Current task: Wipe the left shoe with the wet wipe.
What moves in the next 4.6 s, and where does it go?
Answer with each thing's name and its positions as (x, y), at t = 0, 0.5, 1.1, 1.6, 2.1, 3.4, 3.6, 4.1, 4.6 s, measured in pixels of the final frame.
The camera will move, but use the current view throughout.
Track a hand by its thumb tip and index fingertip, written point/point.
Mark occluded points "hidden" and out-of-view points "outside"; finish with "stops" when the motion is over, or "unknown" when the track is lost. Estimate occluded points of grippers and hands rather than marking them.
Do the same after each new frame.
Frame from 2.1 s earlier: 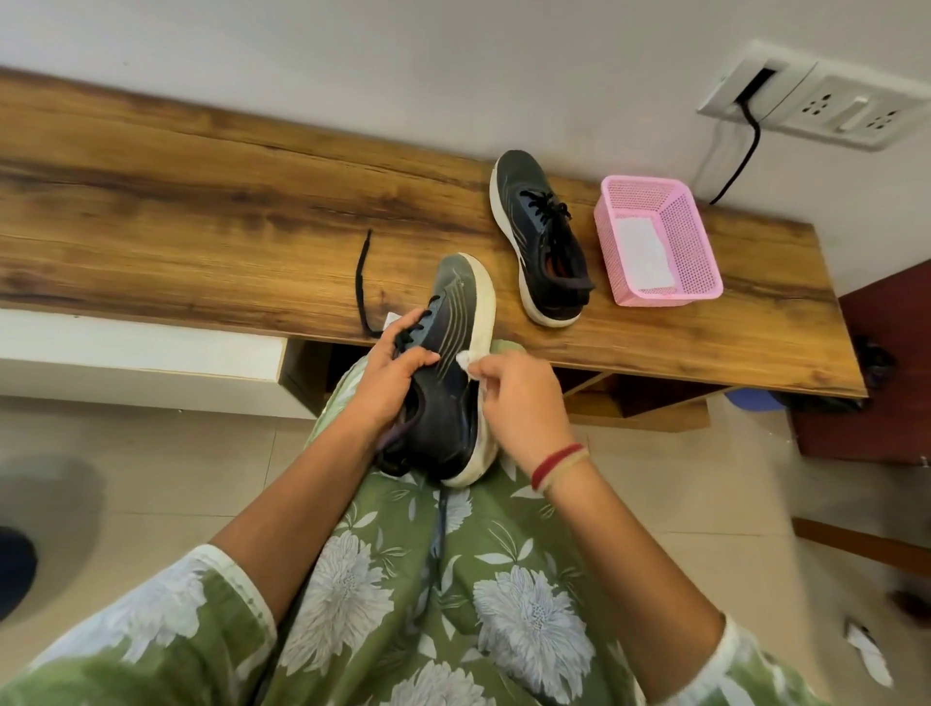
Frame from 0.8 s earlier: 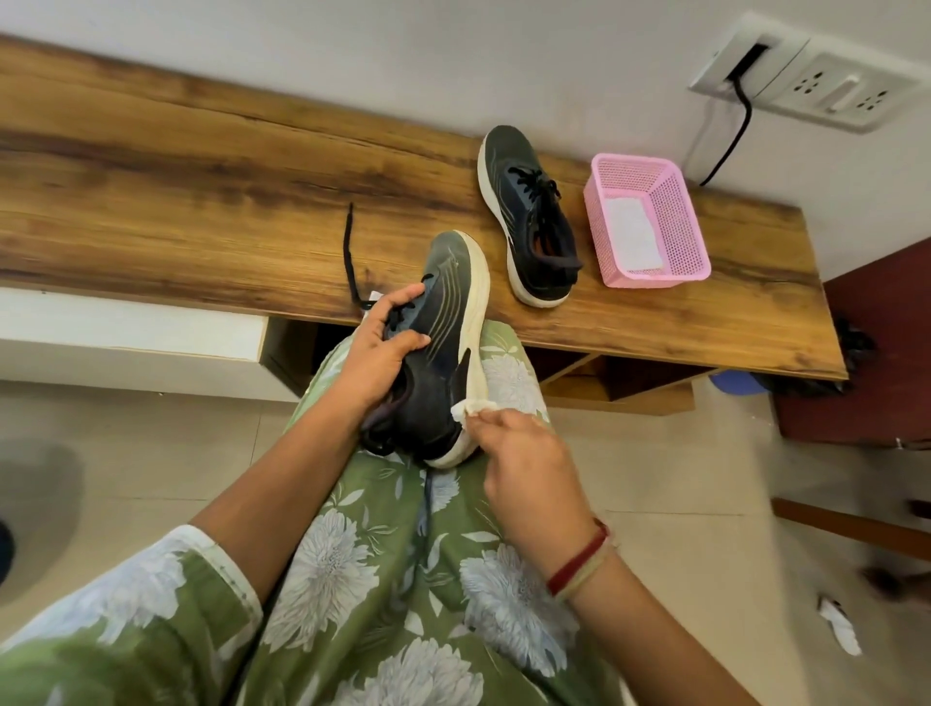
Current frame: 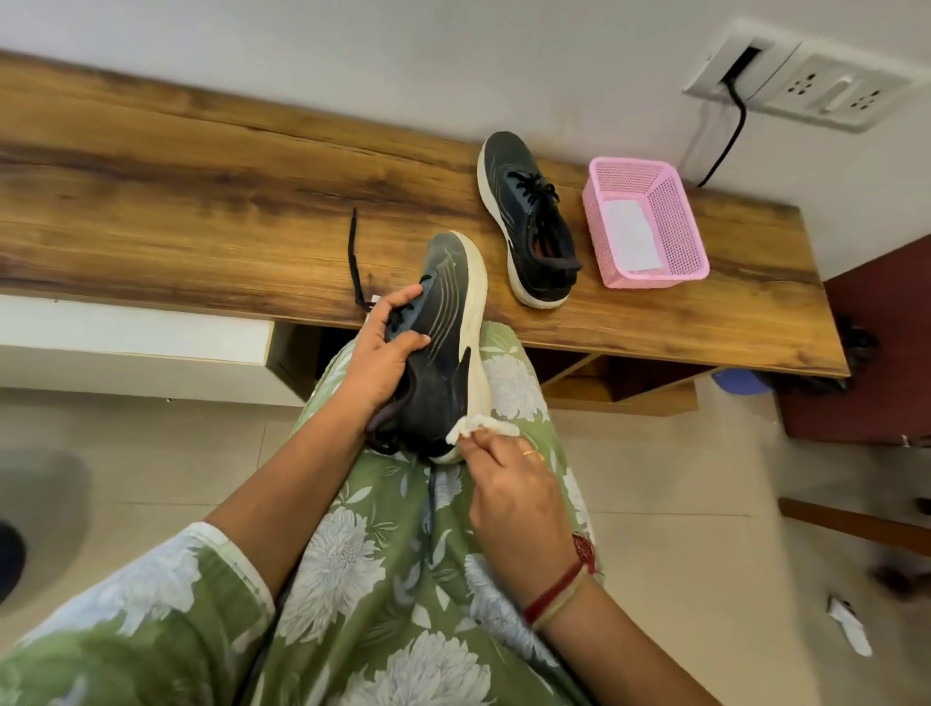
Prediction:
dark sneaker with white sole: (438, 346) (433, 348) (449, 349) (484, 334) (476, 322) (465, 314) (461, 313) stops
white wet wipe: (477, 428) (478, 371) (512, 409) (569, 313) (550, 342) (554, 364) (525, 375) (522, 379) (581, 353)
left hand: (424, 341)/(422, 292) (419, 339)/(415, 292) (428, 398)/(410, 350) (484, 307)/(490, 293) (509, 330)/(494, 344) (490, 325)/(471, 351) (491, 325)/(470, 348) (494, 320)/(475, 345) (592, 277)/(537, 283)
right hand: (480, 476)/(461, 446) (484, 419)/(469, 385) (523, 435)/(518, 399) (580, 335)/(577, 290) (566, 352)/(552, 333) (557, 380)/(554, 355) (521, 401)/(514, 375) (519, 402)/(514, 377) (572, 361)/(584, 342)

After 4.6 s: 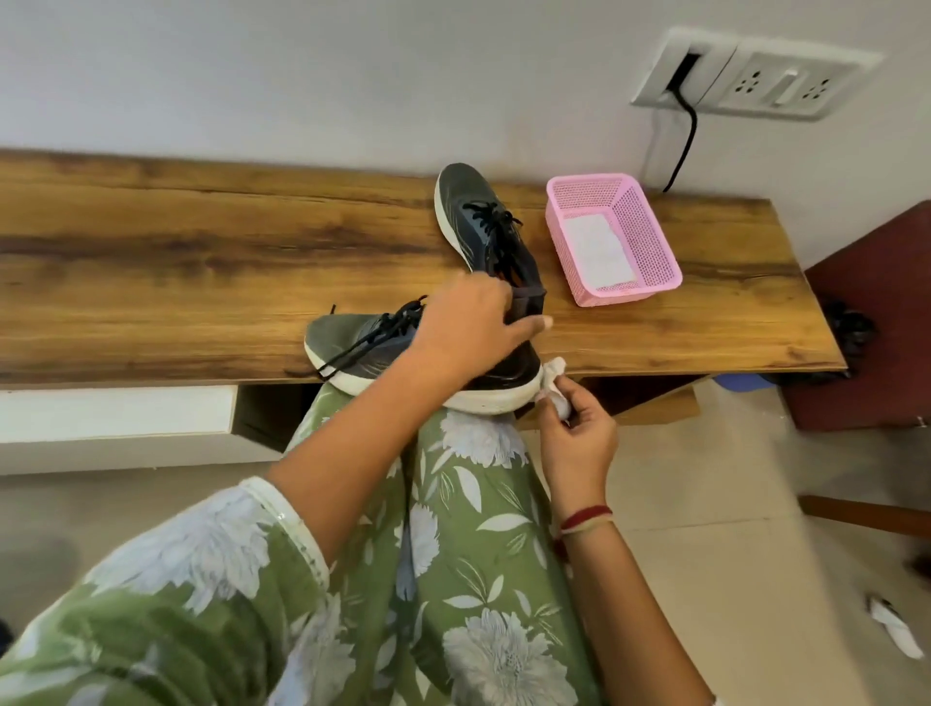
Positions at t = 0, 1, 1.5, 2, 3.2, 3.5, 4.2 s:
dark sneaker with white sole: (415, 358) (420, 354) (419, 355) (420, 352) (431, 350) (436, 345) (421, 337)
white wet wipe: (553, 384) (480, 354) (504, 339) (475, 339) (410, 362) (387, 376) (321, 390)
left hand: (549, 308)/(496, 318) (466, 326)/(441, 304) (464, 325)/(437, 309) (453, 330)/(435, 312) (454, 337)/(437, 316) (456, 336)/(436, 318) (381, 349)/(372, 321)
right hand: (544, 394)/(554, 371) (478, 371)/(480, 351) (493, 351)/(495, 334) (473, 350)/(475, 334) (410, 399)/(404, 384) (404, 385)/(391, 367) (342, 404)/(327, 388)

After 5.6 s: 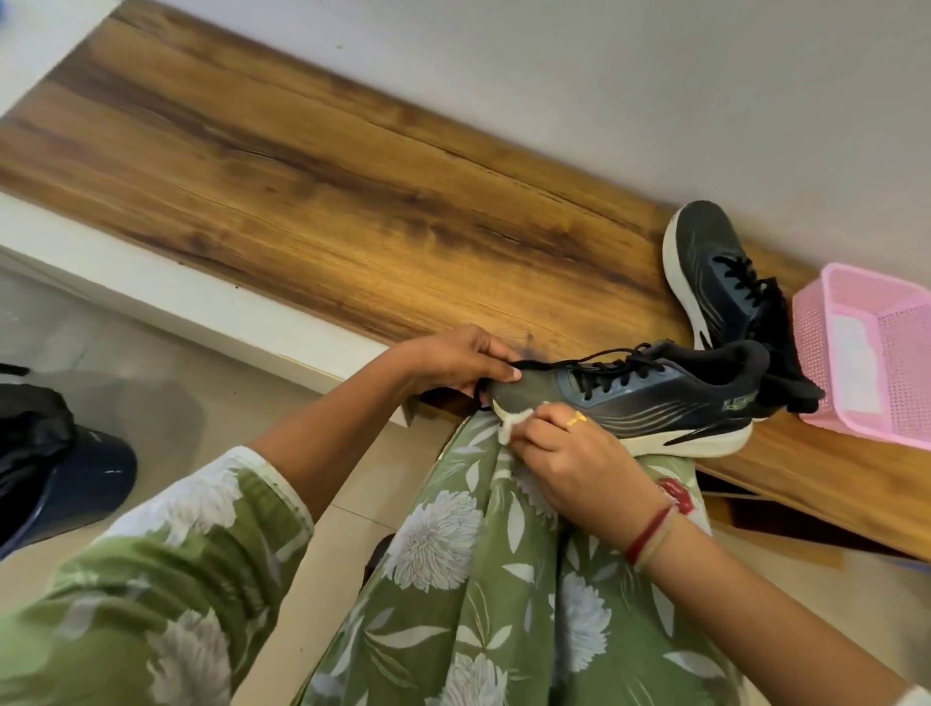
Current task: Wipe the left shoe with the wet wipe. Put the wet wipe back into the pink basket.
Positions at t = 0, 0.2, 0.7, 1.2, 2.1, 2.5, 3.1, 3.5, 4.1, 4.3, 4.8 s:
dark sneaker with white sole: (626, 399) (627, 394) (631, 394) (624, 396) (610, 386) (619, 366) (607, 292) (609, 295) (592, 312) (591, 307) (590, 286)
dark sneaker with white sole: (735, 298) (735, 298) (735, 298) (735, 298) (735, 298) (735, 298) (735, 298) (735, 298) (755, 296) (740, 300) (713, 302)
white wet wipe: (511, 424) (555, 441) (510, 421) (611, 450) (771, 406) (753, 398) (645, 390) (586, 386) (789, 378) (778, 379) (670, 374)
left hand: (516, 377)/(530, 378) (514, 369)/(529, 374) (514, 370)/(532, 370) (516, 368)/(535, 370) (538, 416)/(535, 335) (509, 325)/(494, 271) (609, 328)/(593, 261) (609, 305)/(602, 259) (597, 306)/(597, 266) (590, 295)/(597, 259) (591, 272)/(596, 238)
right hand: (529, 457)/(519, 452) (572, 457)/(555, 457) (529, 439)/(522, 449) (632, 467)/(605, 466) (733, 416)/(730, 369) (707, 406)/(722, 382) (565, 393)/(594, 384) (559, 369)/(579, 373) (755, 356)/(804, 328) (750, 376)/(782, 358) (665, 362)/(670, 358)

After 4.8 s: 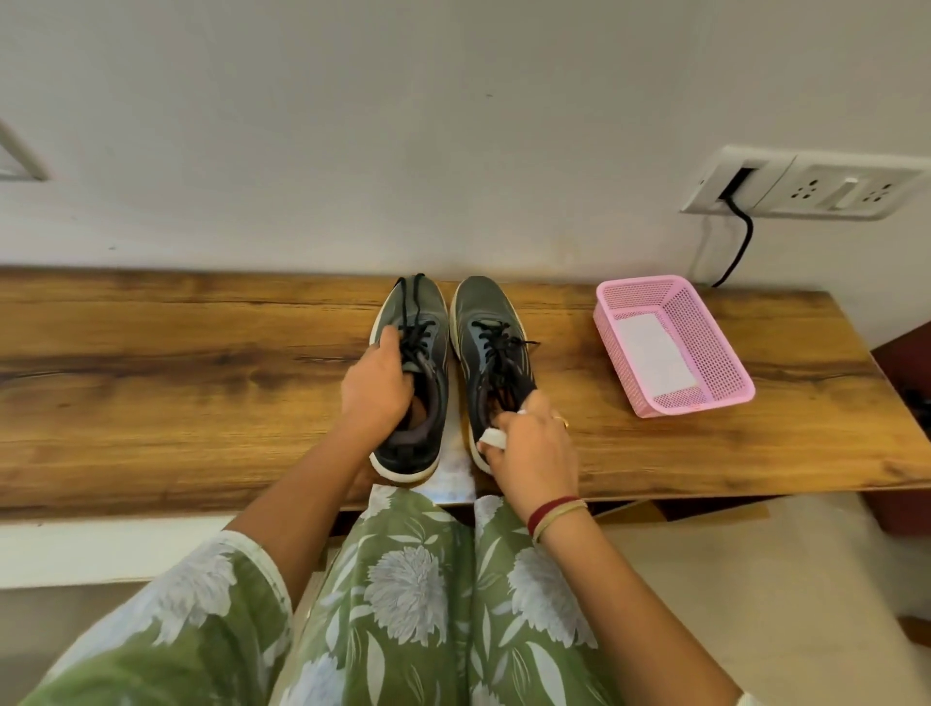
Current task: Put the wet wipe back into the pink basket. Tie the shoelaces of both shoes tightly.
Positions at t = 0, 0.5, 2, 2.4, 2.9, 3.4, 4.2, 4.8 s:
dark sneaker with white sole: (492, 367) (512, 377) stops
white wet wipe: (493, 438) (611, 404) (681, 430) (687, 440) stops
black shoelace: (500, 346) (500, 346) (500, 346) (500, 346) (502, 347) (500, 350) (520, 249) (525, 243)
left hand: (403, 369)/(397, 338) (574, 426)/(566, 393) (557, 399)/(558, 390) (493, 353)/(467, 332) (487, 375)/(493, 340) (490, 342)/(495, 367) (512, 205)/(532, 250) (539, 204)/(551, 250)
right hand: (485, 428)/(493, 420) (618, 409)/(623, 382) (683, 421)/(691, 406) (520, 365)/(521, 352) (516, 403)/(503, 355) (505, 364)/(500, 339) (524, 252)/(533, 231) (494, 379)/(489, 367)

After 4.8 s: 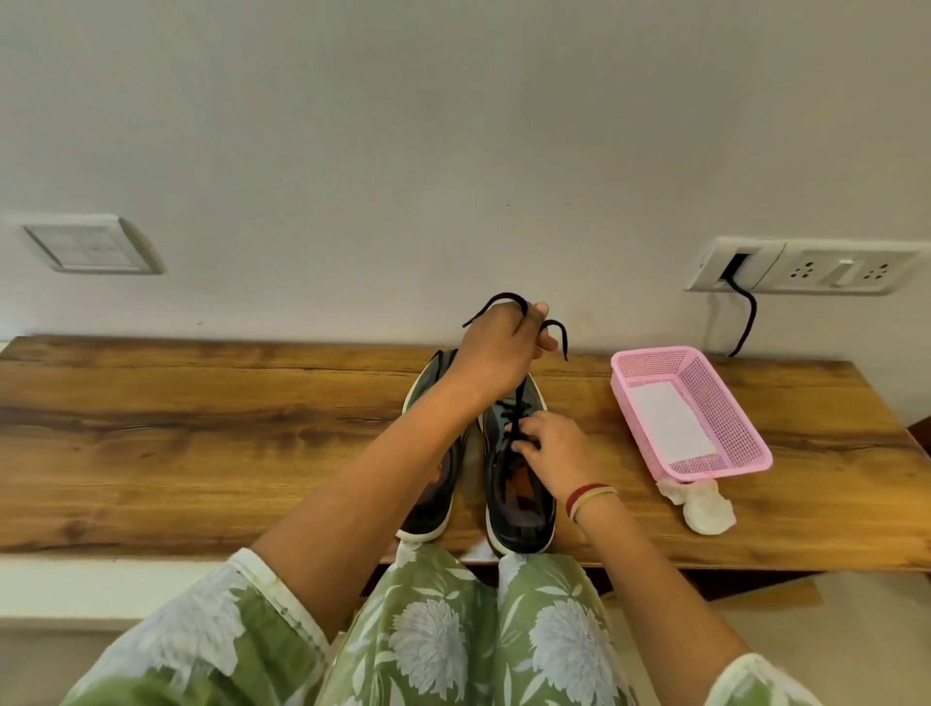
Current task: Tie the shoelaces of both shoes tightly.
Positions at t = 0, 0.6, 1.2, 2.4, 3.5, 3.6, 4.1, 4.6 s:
black shoelace: (521, 335) (513, 420) (518, 420) (529, 377) (557, 348) (560, 335) (563, 305) (564, 294)
left hand: (543, 296)/(553, 333) (505, 448)/(497, 379) (523, 430)/(519, 397) (529, 372)/(538, 347) (559, 326)/(570, 298) (566, 317)/(571, 278) (571, 298)/(564, 272) (601, 249)/(582, 295)
right hand: (513, 441)/(509, 430) (517, 436)/(508, 421) (519, 427)/(515, 417) (532, 386)/(517, 374) (563, 365)/(550, 338) (571, 341)/(561, 313) (585, 287)/(570, 253) (623, 236)/(614, 203)

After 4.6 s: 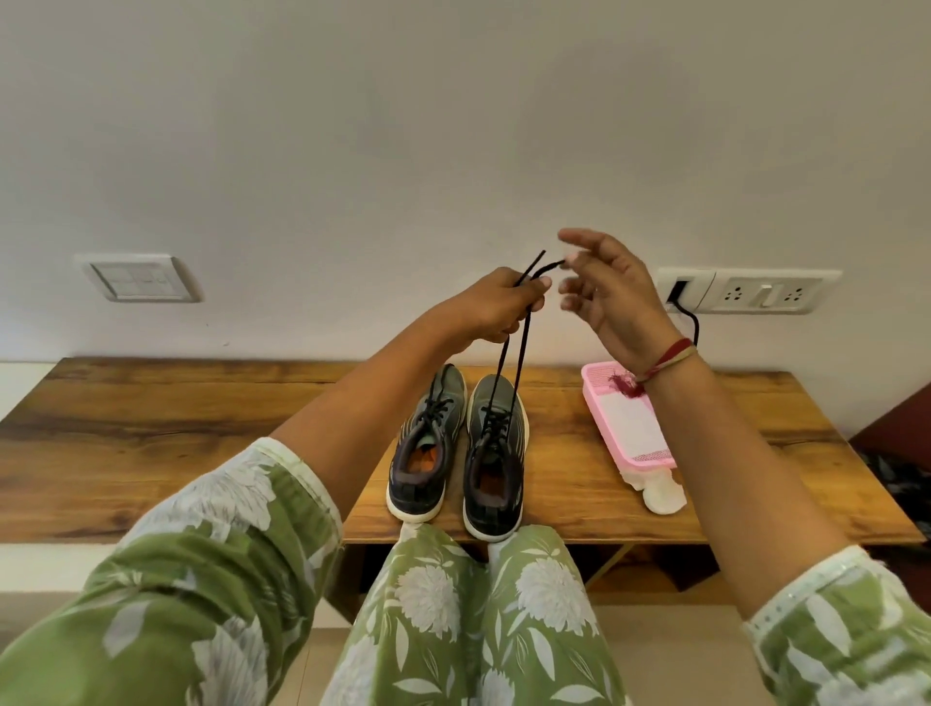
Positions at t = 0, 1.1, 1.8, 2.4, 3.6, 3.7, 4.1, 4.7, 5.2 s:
black shoelace: (524, 309) (517, 330) (513, 332) (520, 313) (523, 308) (517, 304) (516, 311) (507, 340) (509, 340)
left hand: (548, 277)/(535, 308) (564, 288)/(542, 309) (525, 382)/(527, 345) (528, 307)/(533, 319) (542, 272)/(534, 271) (536, 269)/(527, 267) (540, 269)/(523, 290) (501, 313)/(499, 341) (508, 314)/(514, 319)
right hand: (563, 268)/(556, 245) (494, 366)/(492, 371) (511, 300)/(502, 310) (549, 232)/(532, 215) (512, 309)/(506, 305) (516, 306)/(504, 301) (509, 313)/(504, 311) (515, 335)/(506, 328) (522, 327)/(515, 328)

